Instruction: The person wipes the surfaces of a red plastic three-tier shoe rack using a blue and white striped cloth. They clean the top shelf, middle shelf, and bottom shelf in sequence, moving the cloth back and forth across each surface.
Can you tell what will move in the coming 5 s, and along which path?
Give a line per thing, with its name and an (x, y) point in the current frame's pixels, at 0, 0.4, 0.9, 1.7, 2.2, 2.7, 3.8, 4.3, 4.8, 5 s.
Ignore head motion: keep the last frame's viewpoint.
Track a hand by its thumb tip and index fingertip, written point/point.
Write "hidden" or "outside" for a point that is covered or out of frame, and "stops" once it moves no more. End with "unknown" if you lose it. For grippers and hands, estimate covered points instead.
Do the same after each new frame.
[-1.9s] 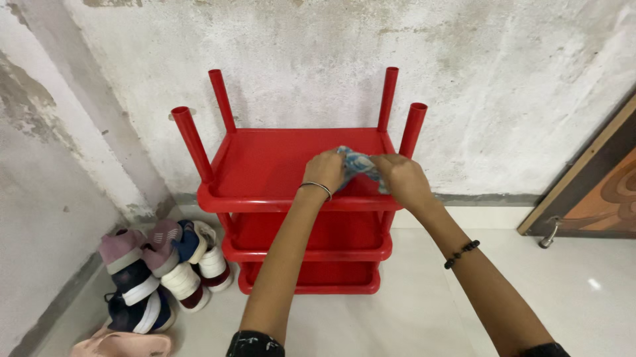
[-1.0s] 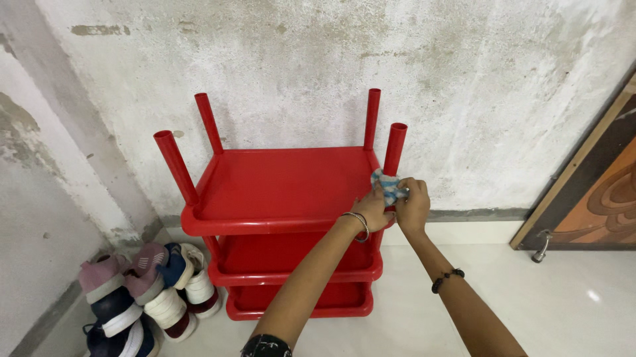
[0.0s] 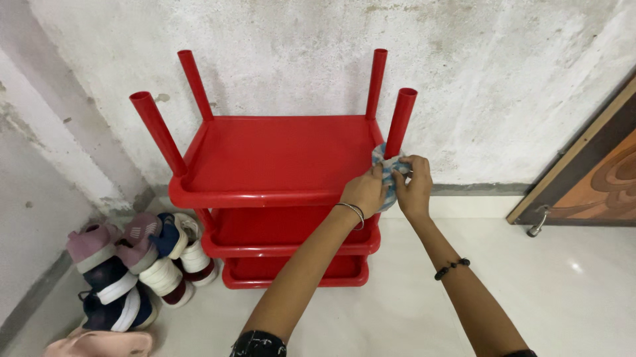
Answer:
blue and white striped cloth: (390, 176) (376, 182) (241, 185) (224, 178) (269, 175) (225, 177) (286, 167) (349, 172) (304, 187) (267, 185)
left hand: (386, 185)/(378, 165) (354, 192)/(356, 176) (216, 192)/(213, 176) (228, 200)/(210, 176) (284, 200)/(268, 169) (220, 191)/(210, 171) (282, 178)/(280, 168) (341, 185)/(344, 173) (304, 194)/(299, 170) (258, 193)/(256, 174)
right hand: (396, 171)/(404, 160) (368, 194)/(375, 178) (248, 201)/(238, 177) (225, 191)/(222, 177) (289, 167)/(294, 161) (238, 187)/(235, 163) (290, 180)/(294, 172) (361, 178)/(370, 182) (317, 175)/(317, 161) (283, 173)/(285, 165)

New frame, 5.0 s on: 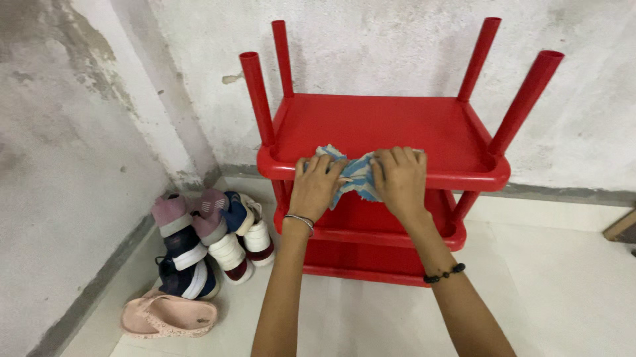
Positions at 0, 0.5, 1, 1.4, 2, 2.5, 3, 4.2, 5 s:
blue and white striped cloth: (357, 173) (275, 166) (319, 166) (418, 171) (424, 173) (322, 168) (333, 170) (356, 173) (288, 161)
left hand: (345, 180)/(344, 161) (259, 183)/(260, 154) (340, 192)/(329, 158) (427, 190)/(430, 162) (426, 178)/(414, 166) (320, 164)/(310, 157) (332, 165)/(324, 162) (353, 176)/(345, 162) (277, 171)/(277, 149)
right hand: (376, 160)/(379, 152) (275, 179)/(272, 158) (344, 181)/(342, 161) (445, 182)/(448, 167) (440, 178)/(441, 163) (328, 180)/(330, 157) (340, 185)/(343, 162) (365, 184)/(367, 162) (297, 161)/(286, 139)

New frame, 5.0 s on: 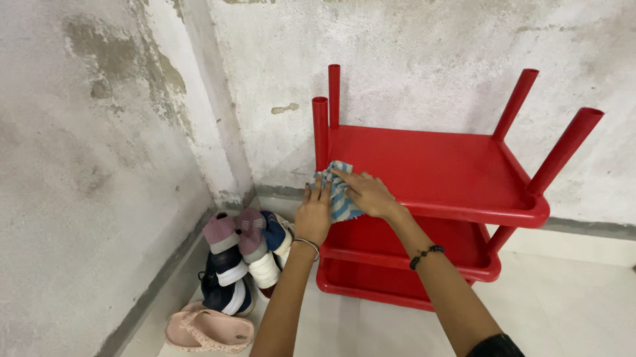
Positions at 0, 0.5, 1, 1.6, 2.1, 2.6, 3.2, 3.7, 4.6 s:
blue and white striped cloth: (339, 192) (339, 198) (340, 178) (322, 159) (321, 150) (318, 114) (323, 163) (323, 172) (380, 196)
left hand: (328, 202)/(328, 181) (322, 204)/(320, 193) (311, 168)/(313, 162) (323, 160)/(309, 147) (323, 151)/(309, 137) (320, 125)/(308, 109) (322, 165)/(312, 150) (325, 186)/(315, 166) (374, 197)/(369, 174)
right hand: (348, 193)/(337, 172) (358, 196)/(349, 185) (367, 167)/(360, 161) (330, 159)/(328, 150) (332, 151)/(331, 143) (332, 122)/(333, 107) (334, 165)/(333, 157) (341, 174)/(335, 163) (385, 192)/(384, 176)

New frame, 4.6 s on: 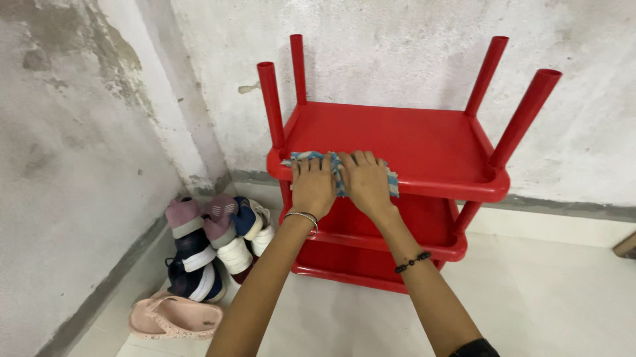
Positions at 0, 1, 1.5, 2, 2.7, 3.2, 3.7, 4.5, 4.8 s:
blue and white striped cloth: (338, 173) (413, 159) (412, 147) (407, 132) (419, 139) (351, 120) (328, 123) (314, 125) (369, 130)
left hand: (333, 174)/(327, 151) (417, 170)/(419, 146) (409, 151)/(403, 133) (401, 153)/(394, 128) (411, 155)/(403, 137) (351, 134)/(345, 119) (349, 117)/(327, 105) (335, 121)/(311, 111) (387, 139)/(385, 119)
right hand: (341, 168)/(340, 151) (421, 178)/(429, 154) (413, 167)/(418, 140) (406, 143)/(408, 125) (424, 137)/(438, 118) (414, 127)/(420, 120) (412, 134)/(419, 127) (417, 139)/(424, 134) (420, 137)/(427, 132)

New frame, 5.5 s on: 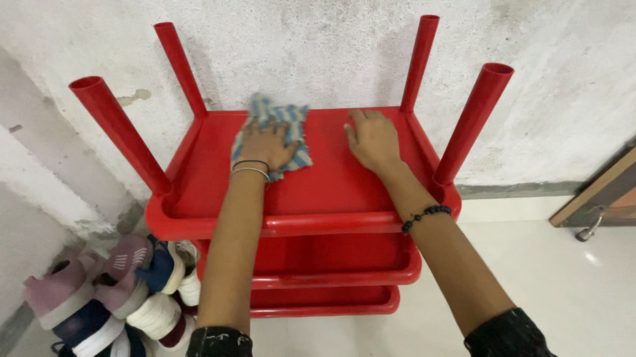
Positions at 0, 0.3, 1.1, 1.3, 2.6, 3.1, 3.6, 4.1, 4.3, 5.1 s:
blue and white striped cloth: (271, 138) (333, 180) (382, 142) (368, 148) (368, 143) (374, 152) (345, 159) (241, 158) (253, 178) (344, 200)
left hand: (300, 140)/(287, 119) (294, 122)/(288, 101) (312, 149)/(302, 126) (312, 149)/(302, 127) (255, 179)/(242, 165) (258, 181)/(245, 169) (246, 175)/(230, 164) (232, 171)/(219, 153) (224, 177)/(217, 156) (328, 221)/(324, 205)
right hand: (347, 125)/(352, 118) (311, 167)/(305, 150) (345, 141)/(346, 127) (339, 146)/(330, 134) (342, 140)/(358, 120) (350, 159)/(368, 133) (316, 179)/(332, 145) (238, 186)/(227, 155) (251, 194)/(254, 188) (352, 205)/(360, 181)

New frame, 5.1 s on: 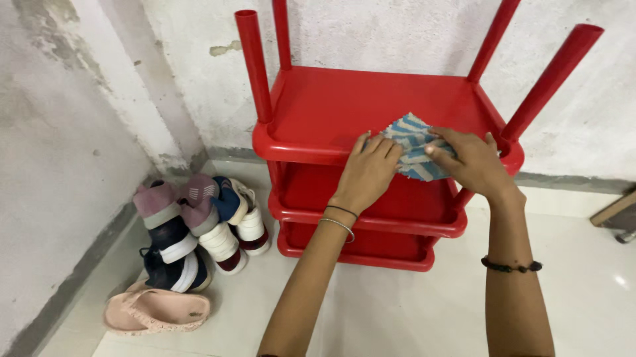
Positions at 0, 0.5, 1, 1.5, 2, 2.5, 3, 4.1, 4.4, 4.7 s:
blue and white striped cloth: (415, 148) (305, 136) (373, 153) (439, 158) (312, 145) (324, 144) (424, 155) (306, 145) (306, 146) (314, 158)
left hand: (398, 165)/(397, 149) (275, 157)/(274, 137) (359, 153)/(352, 147) (431, 174)/(421, 150) (303, 160)/(295, 134) (318, 158)/(311, 135) (420, 174)/(411, 141) (309, 168)/(295, 134) (307, 167)/(293, 134) (316, 167)/(294, 138)
right hand: (423, 152)/(429, 135) (305, 170)/(304, 141) (372, 150)/(383, 148) (440, 152)/(453, 149) (311, 155)/(316, 136) (329, 152)/(328, 140) (434, 148)/(443, 146) (309, 157)/(312, 139) (310, 154)/(313, 138) (316, 143)/(325, 141)

